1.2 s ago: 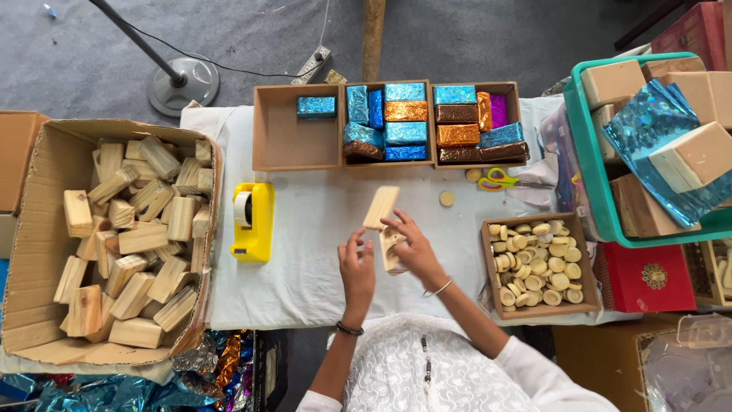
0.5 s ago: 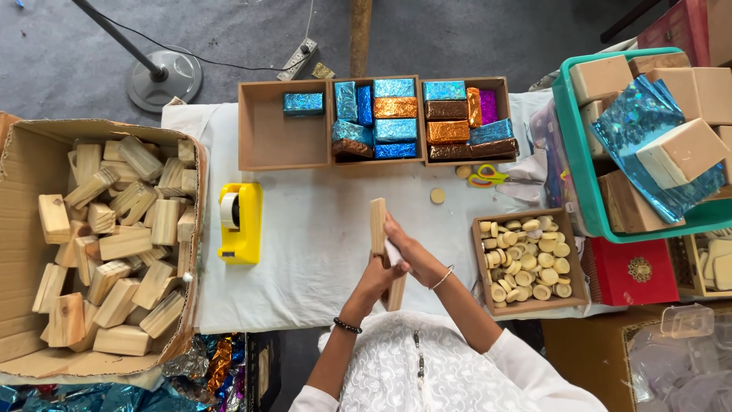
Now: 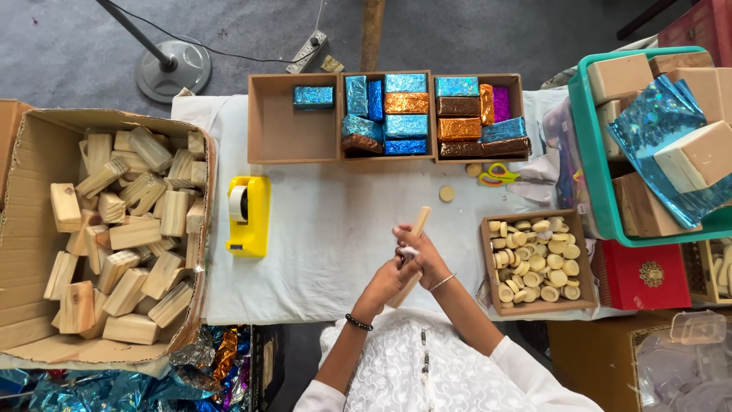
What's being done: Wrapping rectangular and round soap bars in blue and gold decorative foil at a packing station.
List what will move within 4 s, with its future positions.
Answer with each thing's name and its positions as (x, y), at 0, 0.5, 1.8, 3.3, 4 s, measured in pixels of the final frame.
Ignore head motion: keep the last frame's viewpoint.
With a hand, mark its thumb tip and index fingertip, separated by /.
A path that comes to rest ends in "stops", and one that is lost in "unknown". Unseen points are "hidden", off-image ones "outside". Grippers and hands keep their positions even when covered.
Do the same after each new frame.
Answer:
pale wooden block: (420, 223) (383, 121) (369, 139) (385, 161) (420, 178)
pale wooden block: (404, 288) hidden (351, 171) (352, 169) (420, 201)
small white cloth: (407, 251) (373, 177) (387, 179) (363, 191) (430, 172)
left hand: (421, 259)/(416, 268) (345, 185)/(368, 150) (378, 186)/(363, 159) (330, 176)/(367, 166) (414, 192)/(431, 196)
right hand: (397, 230)/(400, 228) (386, 145)/(402, 114) (410, 180)/(397, 169) (382, 212)/(380, 193) (448, 164)/(457, 132)

